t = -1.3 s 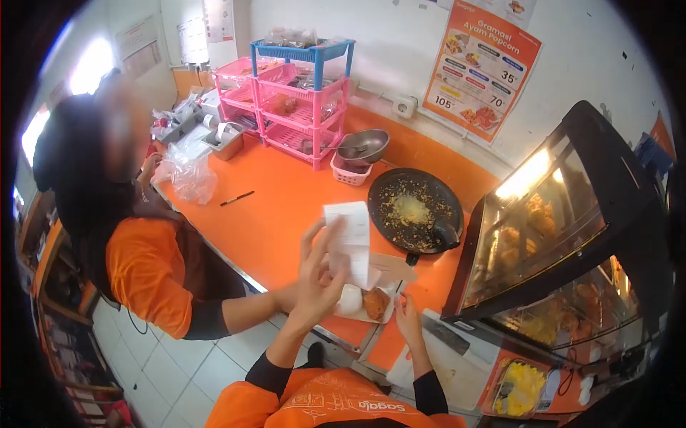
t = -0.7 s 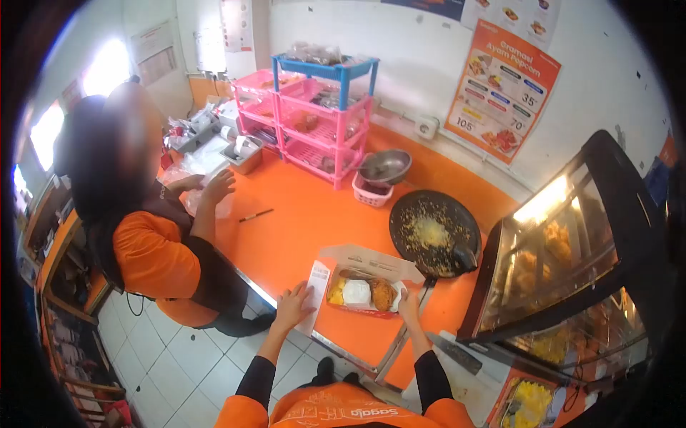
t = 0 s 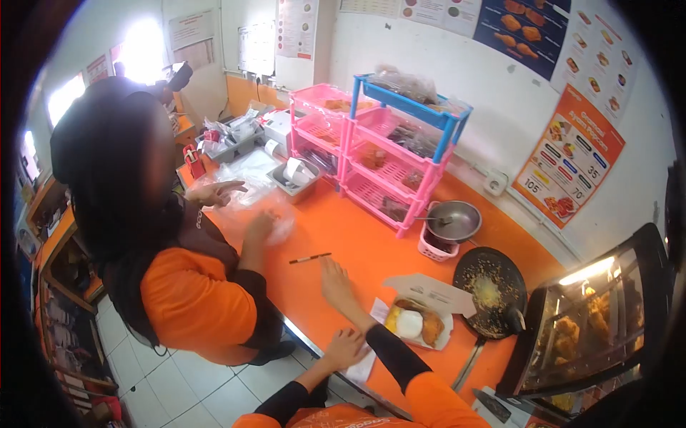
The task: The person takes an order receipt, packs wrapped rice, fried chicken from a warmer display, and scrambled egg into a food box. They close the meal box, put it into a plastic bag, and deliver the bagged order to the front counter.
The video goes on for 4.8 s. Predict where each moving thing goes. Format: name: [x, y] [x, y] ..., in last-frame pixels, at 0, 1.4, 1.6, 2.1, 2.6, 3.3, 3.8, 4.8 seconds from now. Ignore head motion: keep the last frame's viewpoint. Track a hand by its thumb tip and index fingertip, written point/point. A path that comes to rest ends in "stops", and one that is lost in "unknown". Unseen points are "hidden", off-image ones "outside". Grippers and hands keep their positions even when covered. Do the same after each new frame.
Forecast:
cardboard meal box: [418, 319] [418, 319] [424, 319] [418, 330] [414, 334] [415, 330] [414, 330] [395, 307]
white order receipt: [367, 342] [348, 317] stops
left hand: [367, 351]/[362, 338] [381, 296]/[381, 273] [408, 294]/[415, 275] [389, 307]/[405, 301] [396, 319]/[401, 311] [387, 342]/[408, 327] [394, 349]/[407, 331] [236, 198]/[235, 187]
right hand: [326, 275]/[327, 264] [463, 312]/[477, 302] [461, 310]/[469, 303] [453, 325]/[455, 320] [442, 334]/[446, 329] [432, 355]/[430, 337] [413, 338]/[427, 330] [381, 316]/[386, 278]

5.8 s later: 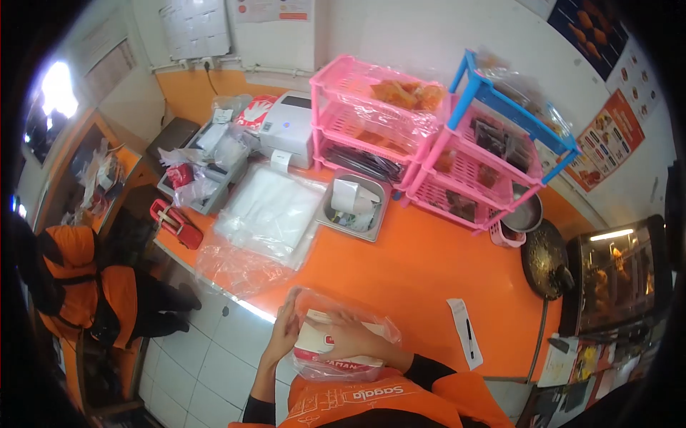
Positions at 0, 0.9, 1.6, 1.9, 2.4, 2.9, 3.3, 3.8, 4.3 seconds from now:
cardboard meal box: [338, 345] [388, 343] [388, 343] [362, 351] [363, 356] [366, 352] [360, 344] [376, 350] [365, 353]
white order receipt: [465, 333] [464, 334] [441, 323] [409, 320] [353, 341] [335, 324] [338, 325] [360, 332] [368, 321]
clear plastic bag: [343, 334] [399, 338] [391, 344] [368, 352] [374, 347] [372, 345] [374, 343] [395, 357] [382, 351]
left hand: [292, 322]/[295, 290] [315, 373]/[345, 365] [325, 365]/[332, 339] [326, 356]/[333, 334] [341, 362]/[348, 335] [360, 367]/[367, 350] [359, 365]/[356, 354] [356, 363]/[360, 350] [414, 349]/[390, 337]
right hand: [318, 355]/[308, 318] [478, 322]/[478, 316] [452, 330]/[461, 315] [416, 351]/[414, 331] [363, 349]/[346, 334] [349, 338]/[334, 320] [362, 343]/[352, 325] [447, 372]/[449, 361] [397, 366]/[392, 352]

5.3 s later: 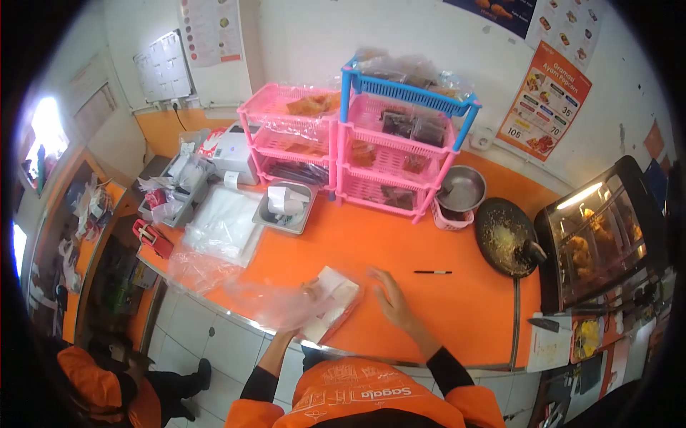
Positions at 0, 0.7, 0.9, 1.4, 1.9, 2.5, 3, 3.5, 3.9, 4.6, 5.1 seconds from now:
cardboard meal box: [327, 304] [288, 303] [269, 297] [260, 299] [261, 304] [264, 309] [273, 306] stops
clear plastic bag: [300, 304] [289, 299] [268, 286] [261, 291] [255, 299] [249, 289] [257, 302] stops
left hand: [327, 300]/[325, 288] [259, 310]/[257, 295] [257, 298]/[253, 284] [248, 297]/[249, 281] [246, 305]/[251, 293] [248, 300]/[249, 291] [248, 301]/[244, 294] [253, 294]/[250, 291] [249, 290]/[249, 289] [251, 297]/[249, 293] [247, 292]/[247, 290]
right hand: [359, 310]/[363, 274] [289, 298]/[283, 289] [282, 230]/[286, 224] [295, 218]/[301, 213] [266, 272]/[268, 270] [257, 298]/[256, 294] [254, 298]/[253, 299] [255, 302]/[257, 300] [255, 301]/[257, 299] [255, 300]/[258, 300] [250, 315]/[251, 307]

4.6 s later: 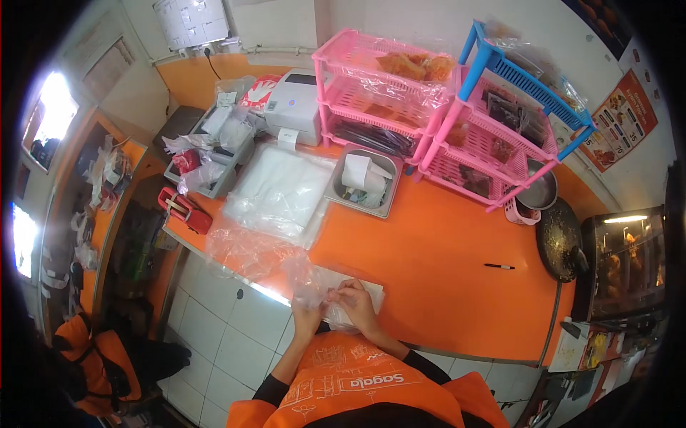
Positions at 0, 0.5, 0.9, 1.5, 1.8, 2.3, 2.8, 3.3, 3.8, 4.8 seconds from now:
cardboard meal box: [348, 300] [346, 298] [345, 299] [345, 300] [341, 299] [329, 297] [324, 286] [326, 284] [327, 284] [320, 274]
clear plastic bag: [327, 293] [329, 296] [326, 298] [324, 291] [334, 303] [338, 305] [329, 291] [328, 287] [331, 285] [314, 267]
left hand: [325, 294]/[321, 288] [320, 288]/[319, 284] [321, 291]/[318, 284] [324, 294]/[319, 286] [326, 306]/[318, 292] [324, 314]/[325, 298] [323, 303]/[325, 288] [320, 306]/[324, 284] [322, 306]/[330, 277] [266, 156]/[262, 147]
right hand: [331, 297]/[333, 296] [327, 318]/[328, 308] [330, 301]/[331, 296] [330, 298]/[331, 296] [348, 295]/[344, 288] [348, 281]/[347, 275] [330, 298]/[333, 296] [333, 291]/[334, 288] [335, 293]/[339, 293] [273, 148]/[274, 144]

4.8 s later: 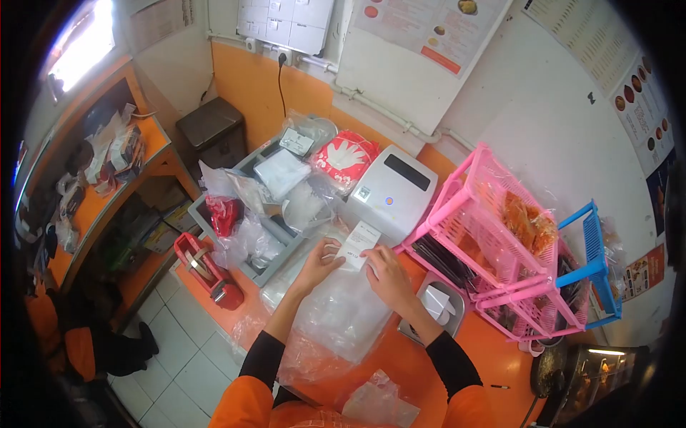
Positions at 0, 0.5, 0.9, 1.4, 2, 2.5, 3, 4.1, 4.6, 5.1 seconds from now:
cardboard meal box: [384, 409] [384, 409] [384, 409] [373, 421] [150, 422] [95, 277] [81, 201] [80, 194] stops
clear plastic bag: [379, 402] [379, 402] [379, 402] [377, 421] [151, 405] [94, 260] [83, 191] [88, 187] stops
white sticker label: [354, 254] [340, 250] [459, 247] hidden hidden hidden hidden hidden hidden hidden
left hand: [344, 261]/[339, 244] [340, 263]/[335, 243] [362, 347]/[368, 322] outside [114, 412]/[119, 410] [65, 345]/[57, 334] unknown
right hand: [366, 267]/[368, 261] [348, 261]/[352, 257] [468, 258]/[465, 261] [383, 422]/[380, 415] outside/[138, 408] [75, 267]/[80, 264] [64, 205]/[64, 194] [47, 237]/[48, 235] unknown

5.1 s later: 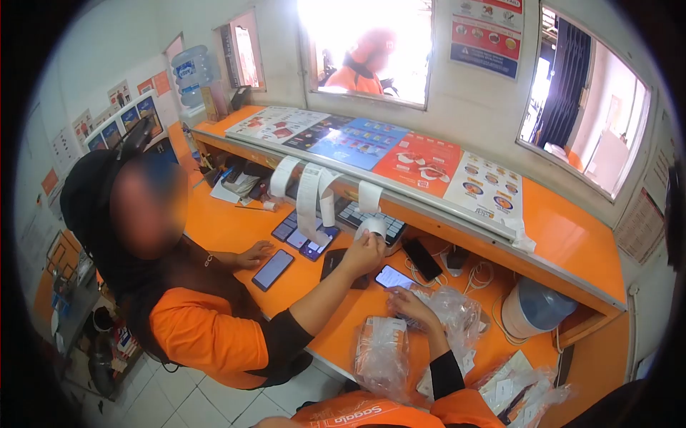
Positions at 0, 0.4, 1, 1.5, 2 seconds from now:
long curled paper receipt: [370, 229] [370, 229] [370, 229] [387, 328] [412, 423]

